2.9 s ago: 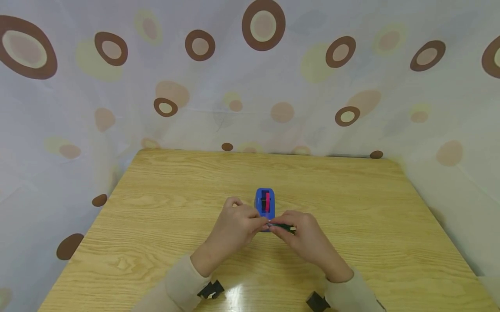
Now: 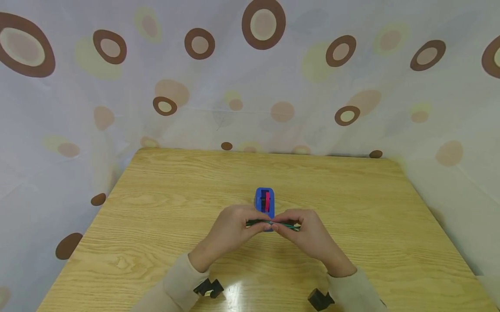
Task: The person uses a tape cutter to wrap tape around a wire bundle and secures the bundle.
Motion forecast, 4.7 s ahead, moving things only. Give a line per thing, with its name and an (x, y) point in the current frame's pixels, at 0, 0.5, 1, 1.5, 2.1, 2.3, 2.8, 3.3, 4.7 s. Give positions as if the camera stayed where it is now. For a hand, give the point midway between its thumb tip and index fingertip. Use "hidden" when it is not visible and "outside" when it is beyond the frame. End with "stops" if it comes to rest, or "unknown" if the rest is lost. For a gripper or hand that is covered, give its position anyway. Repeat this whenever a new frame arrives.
green wire bundle: (272, 224) (272, 224) (272, 227) (272, 227) (270, 233) (269, 238) (266, 245) (265, 252) (263, 263)
left hand: (276, 222) (275, 222) (276, 225) (275, 226) (270, 232) (268, 237) (264, 243) (263, 249) (260, 259)
right hand: (276, 223) (275, 225) (275, 227) (278, 226) (278, 232) (278, 236) (278, 243) (277, 250) (275, 260)

